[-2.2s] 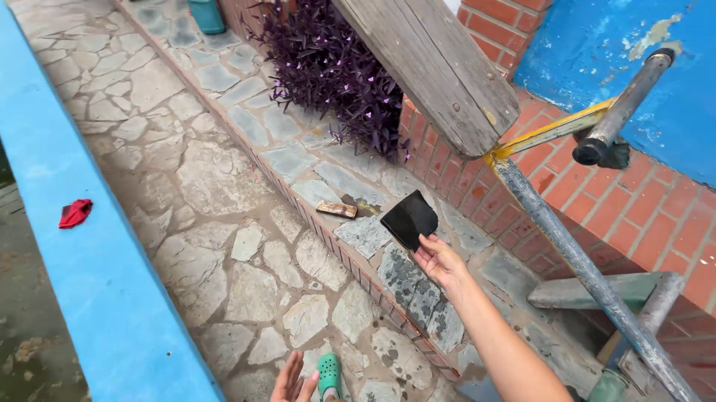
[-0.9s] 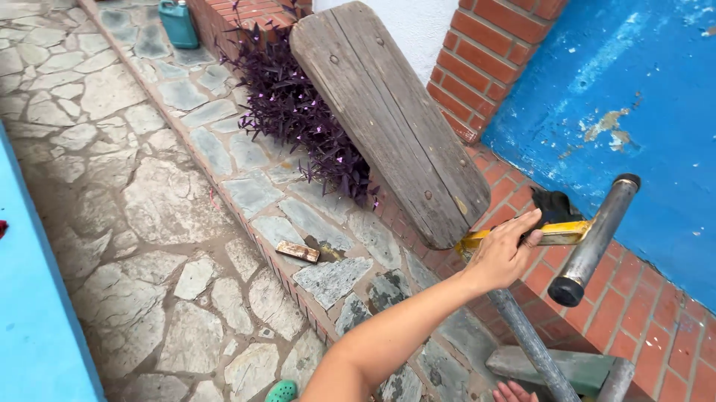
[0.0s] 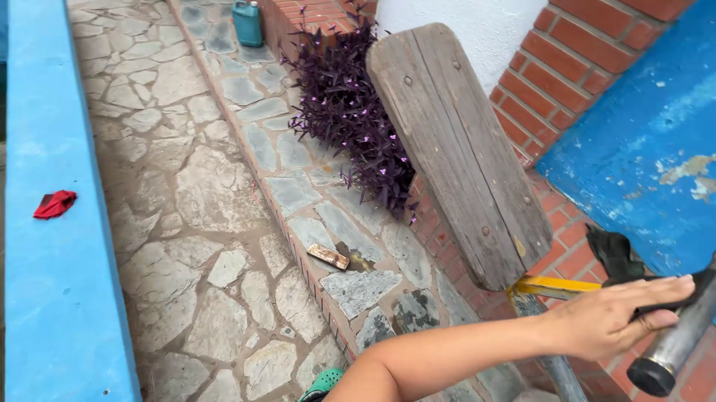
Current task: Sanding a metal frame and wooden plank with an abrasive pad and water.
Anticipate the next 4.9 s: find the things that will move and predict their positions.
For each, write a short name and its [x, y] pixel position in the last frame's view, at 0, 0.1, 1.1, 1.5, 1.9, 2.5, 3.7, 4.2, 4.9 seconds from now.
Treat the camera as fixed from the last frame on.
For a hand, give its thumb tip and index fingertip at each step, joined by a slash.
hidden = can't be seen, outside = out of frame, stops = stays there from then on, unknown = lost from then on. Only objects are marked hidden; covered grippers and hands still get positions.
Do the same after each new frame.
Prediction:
black abrasive sanding sheet: [662, 297] [634, 285] [648, 288] [621, 281] [619, 269] [558, 275] [559, 271] [596, 277] [581, 278]
left hand: [656, 313]/[684, 280] [629, 309]/[651, 282] [651, 329]/[679, 294] [620, 316]/[648, 282] [625, 301]/[653, 276] [568, 291]/[576, 270] [571, 285]/[581, 266] [602, 296]/[615, 272] [583, 299]/[598, 276]

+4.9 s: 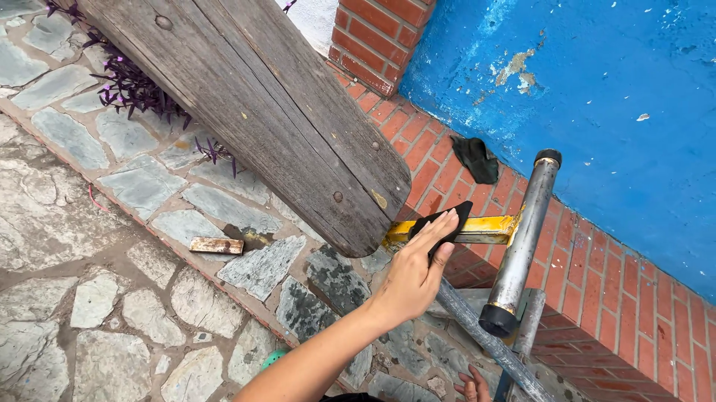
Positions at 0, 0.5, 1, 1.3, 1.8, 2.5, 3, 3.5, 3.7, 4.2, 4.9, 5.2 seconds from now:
black abrasive sanding sheet: [442, 223] [436, 219] [496, 212] [503, 212] [486, 212] [425, 222] [418, 221] [407, 229] [413, 226] [420, 227] stops
left hand: [447, 246]/[456, 215] [446, 235]/[454, 207] [499, 238]/[505, 204] [503, 230]/[505, 201] [495, 221]/[497, 198] [427, 229]/[429, 209] [419, 226]/[422, 208] [418, 243]/[419, 220] [427, 244]/[428, 216] [440, 246]/[442, 214] stops
right hand: [470, 374]/[472, 364] [486, 382]/[489, 374] [476, 381]/[480, 372] [470, 385]/[473, 374] [474, 393]/[476, 379] [485, 378]/[485, 358] [482, 388]/[481, 369] [470, 373]/[471, 360] [466, 371]/[469, 358] [474, 380]/[480, 372] [481, 385]/[487, 370] [479, 380]/[487, 365]

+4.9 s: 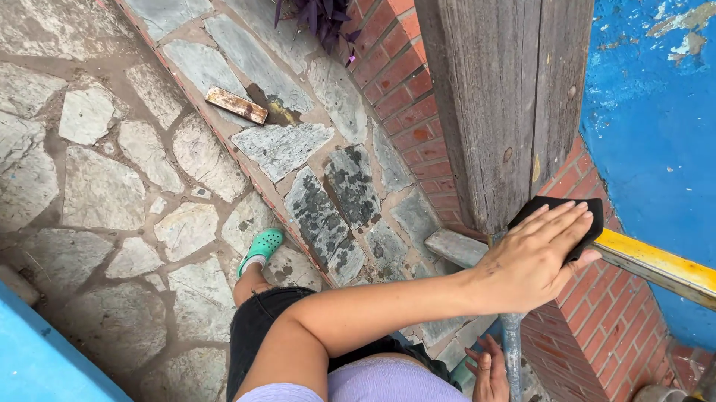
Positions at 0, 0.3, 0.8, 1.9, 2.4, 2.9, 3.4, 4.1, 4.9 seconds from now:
black abrasive sanding sheet: [559, 226] [562, 219] [610, 235] [693, 269] [700, 283] [662, 270] [605, 251] [507, 200] [513, 182]
left hand: [591, 262]/[595, 218] [585, 254]/[588, 215] [633, 277]/[644, 229] [673, 305]/[710, 264] [712, 302]/[709, 260] [692, 297]/[668, 240] [634, 268]/[621, 221] [527, 215]/[490, 197] [519, 199]/[470, 197]
right hand: [489, 354]/[492, 338] [491, 351]/[497, 336] [487, 350]/[497, 333] [472, 364]/[482, 352] [453, 380]/[467, 401] [432, 361]/[446, 384] stops

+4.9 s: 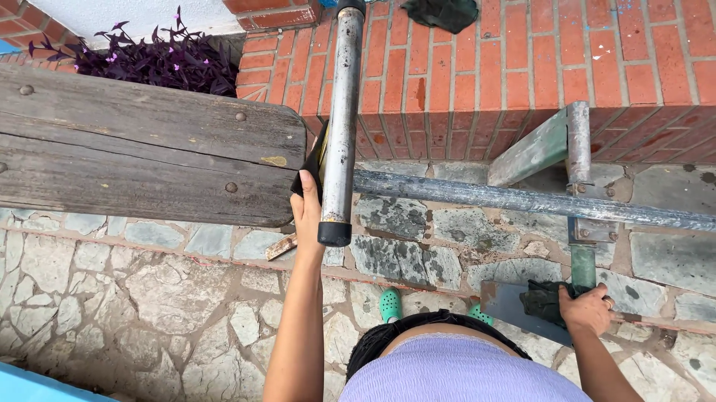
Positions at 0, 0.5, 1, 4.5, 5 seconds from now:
black abrasive sanding sheet: [311, 165] [310, 176] [313, 164] [352, 85] [330, 126]
left hand: [305, 178]/[321, 192] [304, 189]/[311, 188] [306, 172]/[318, 179] [353, 96]/[361, 66] [332, 154]/[328, 109]

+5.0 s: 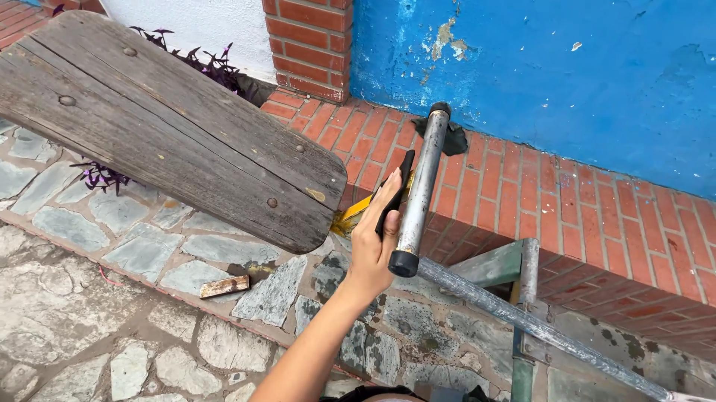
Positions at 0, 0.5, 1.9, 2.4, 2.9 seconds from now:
black abrasive sanding sheet: [397, 190] [383, 187] [347, 220] [347, 221] [369, 222]
left hand: [393, 212]/[399, 177] [381, 201]/[390, 169] [346, 231]/[348, 207] [344, 232]/[352, 211] [364, 238]/[370, 207]

